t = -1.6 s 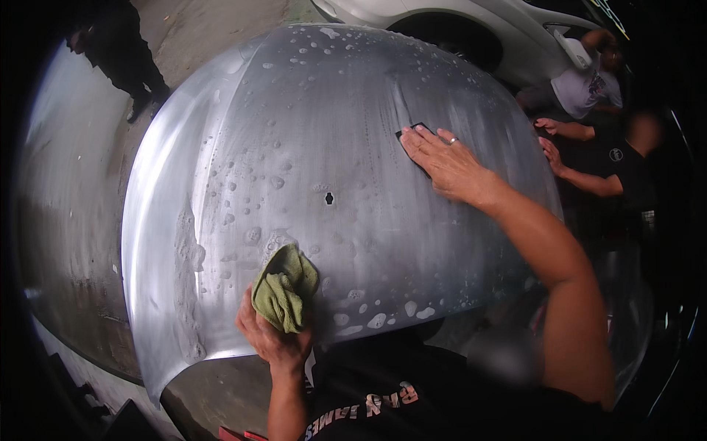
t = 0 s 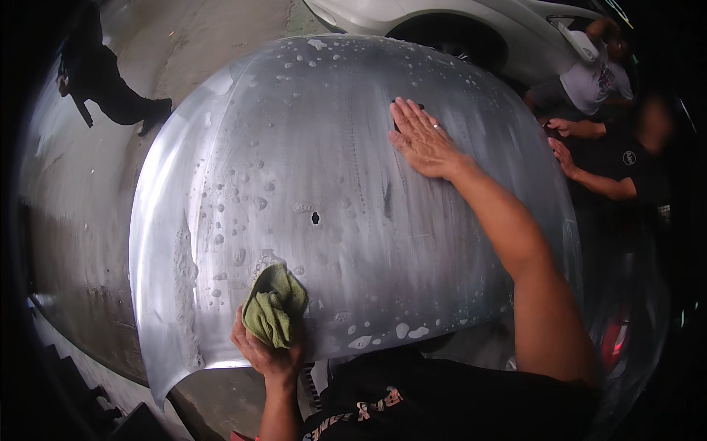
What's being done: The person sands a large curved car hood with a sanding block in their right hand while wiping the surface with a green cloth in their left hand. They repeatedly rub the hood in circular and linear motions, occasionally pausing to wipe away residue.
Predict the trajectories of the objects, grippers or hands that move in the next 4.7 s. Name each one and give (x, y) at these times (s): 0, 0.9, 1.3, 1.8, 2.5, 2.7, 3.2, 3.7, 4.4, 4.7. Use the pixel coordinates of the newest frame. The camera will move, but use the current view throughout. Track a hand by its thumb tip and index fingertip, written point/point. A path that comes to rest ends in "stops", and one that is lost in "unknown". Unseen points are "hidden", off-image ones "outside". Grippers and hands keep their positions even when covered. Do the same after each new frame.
green cloth: (275, 305) (271, 299) (272, 297) (273, 298) (271, 299) (271, 296) (272, 295) (265, 297) stops
black sanding block: (409, 119) (407, 176) (419, 166) (418, 129) (430, 227) (424, 125) (445, 160) (435, 164) (448, 239) (441, 101)
left hand: (290, 320)/(254, 309) (288, 314)/(250, 300) (285, 308)/(251, 297) (282, 305)/(250, 294) (281, 309)/(251, 299) (278, 305)/(249, 294) (282, 306)/(248, 297) stops
right hand: (391, 135)/(396, 105) (401, 197)/(397, 162) (403, 182)/(401, 150) (406, 144)/(405, 119) (417, 244)/(416, 205) (410, 134)/(411, 105) (441, 182)/(434, 147) (424, 180)/(423, 148) (433, 269)/(435, 229) (420, 107)/(426, 88)

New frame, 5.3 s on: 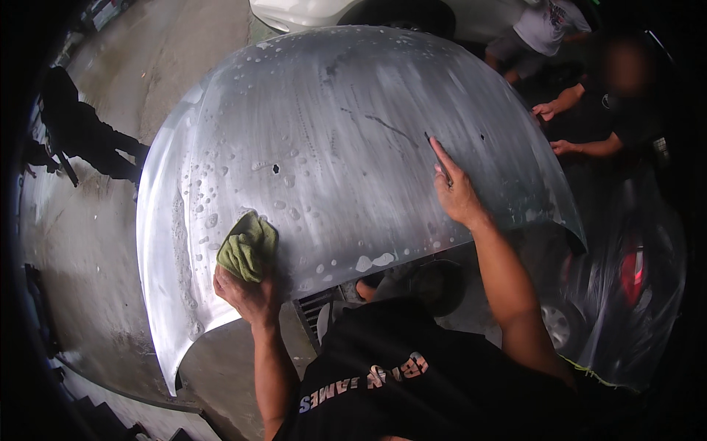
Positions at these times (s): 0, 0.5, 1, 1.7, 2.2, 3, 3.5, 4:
black sanding block: (437, 158) (408, 151) (407, 148) (416, 159) (405, 124) (387, 111) (396, 127) (392, 116)
right hand: (432, 174)/(430, 141) (414, 170)/(397, 145) (419, 169)/(398, 145) (429, 181)/(405, 157) (412, 144)/(393, 119) (401, 127)/(376, 105) (406, 141)/(384, 117) (410, 135)/(384, 110)

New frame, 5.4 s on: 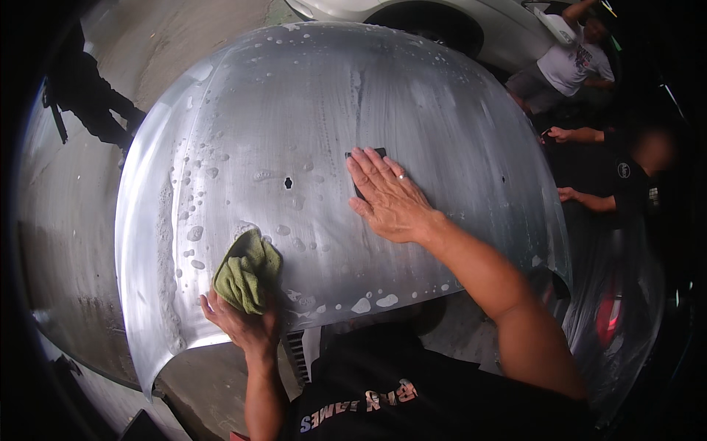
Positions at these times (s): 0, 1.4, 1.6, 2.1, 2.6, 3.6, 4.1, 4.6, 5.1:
green cloth: (246, 271) (257, 276) (257, 281) (257, 264) (255, 280) (192, 304) (196, 310) (196, 300) (196, 299)
black sanding block: (367, 170) (326, 108) (334, 136) (358, 219) (334, 163) (297, 77) (260, 90) (207, 235) (229, 145)
left hand: (260, 289)/(226, 278) (271, 298)/(232, 282) (270, 299)/(232, 285) (274, 287)/(236, 271) (265, 294)/(229, 284) (205, 311)/(172, 304) (209, 320)/(173, 309) (211, 306)/(167, 304) (208, 311)/(181, 296)
right hand: (353, 201)/(353, 159) (313, 131)/(317, 101) (301, 56)/(311, 40) (345, 256)/(340, 212) (305, 41)/(318, 30) (270, 88)/(284, 66) (238, 110)/(250, 85) (202, 266)/(193, 226) (208, 174)/(217, 138)

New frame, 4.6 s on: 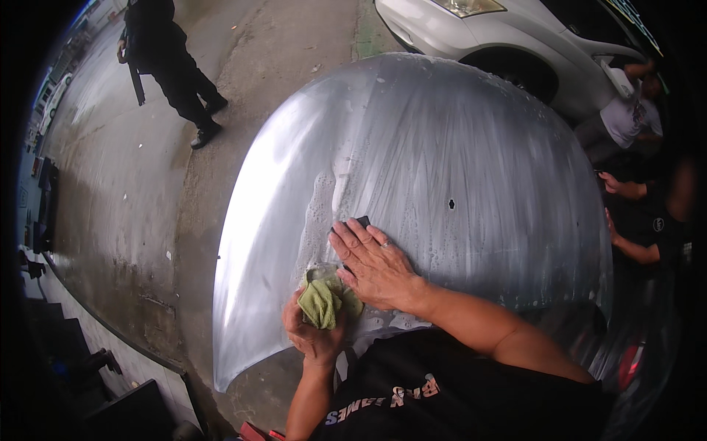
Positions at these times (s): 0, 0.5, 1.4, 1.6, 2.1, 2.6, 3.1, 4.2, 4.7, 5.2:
green cloth: (326, 298) (325, 297) (324, 301) (327, 298) (334, 290) (319, 316) (319, 316) (474, 236) (511, 209) (291, 313)
black sanding block: (353, 238) (381, 160) (389, 177) (417, 90) (406, 264) (402, 289) (402, 301) (445, 271) (449, 211) (448, 152)
left hand: (338, 305)/(299, 298) (335, 310)/(313, 292) (333, 310)/(309, 295) (335, 306)/(312, 292) (339, 296)/(309, 278) (388, 293)/(393, 301) (394, 290)/(388, 297) (481, 241)/(473, 228) (502, 221)/(494, 198) (301, 315)/(285, 307)
right hand: (342, 266)/(338, 227) (356, 181)/(365, 149) (370, 203)/(375, 168) (392, 91)/(406, 77) (412, 280)/(401, 247) (425, 291)/(410, 278) (406, 320)/(403, 288) (437, 280)/(436, 252) (449, 187)/(463, 152) (424, 165)/(434, 136)

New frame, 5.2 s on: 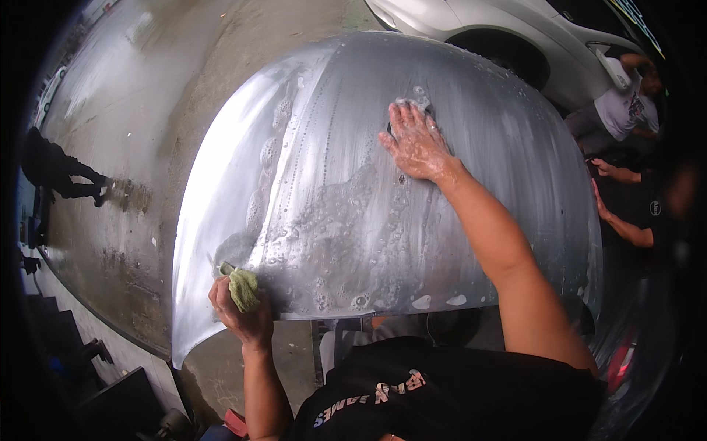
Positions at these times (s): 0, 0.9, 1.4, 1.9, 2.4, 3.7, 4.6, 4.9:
green cloth: (242, 287) (258, 281) (261, 271) (267, 270) (267, 278) (213, 265) (237, 259) (230, 256)
black sanding block: (410, 121) (365, 186) (338, 228) (314, 258) (333, 135) (297, 167) (365, 289) (291, 270)
left hand: (250, 288)/(231, 278) (266, 280)/(242, 269) (265, 278)/(244, 263) (272, 278)/(247, 262) (273, 284)/(246, 270) (214, 266)/(207, 251) (238, 266)/(222, 249) (236, 260)/(217, 245)
right hand: (381, 135)/(396, 106) (384, 64)/(401, 50) (322, 251)/(324, 208) (299, 283)/(297, 241) (313, 148)/(327, 116) (275, 198)/(281, 160) (358, 314)/(344, 279) (297, 308)/(282, 274)

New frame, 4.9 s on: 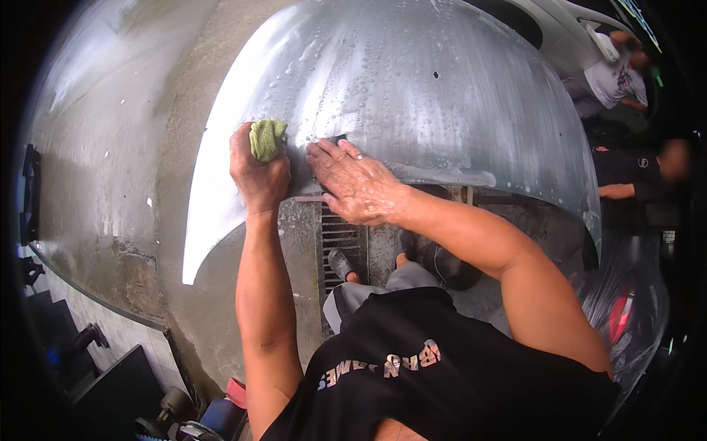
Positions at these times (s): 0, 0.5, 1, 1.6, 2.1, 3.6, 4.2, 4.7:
green cloth: (266, 139) (250, 148) (255, 140) (237, 138) (228, 141) (361, 122) hidden hidden
black sanding block: (329, 152) (500, 179) (324, 150) (473, 169) (540, 184) (589, 236) (585, 221) (581, 210)
left hand: (272, 142)/(257, 121) (260, 148)/(241, 136) (269, 135)/(243, 129) (256, 130)/(225, 132) (254, 136)/(222, 138) (383, 126)/(360, 116) (345, 125)/(327, 118) (328, 125)/(312, 117)
right hand: (333, 195)/(319, 158) (493, 202)/(486, 169) (329, 197)/(319, 153) (542, 203)/(552, 183) (529, 184)/(538, 169) (591, 226)/(594, 235) (585, 218)/(590, 227) (581, 205)/(585, 211)

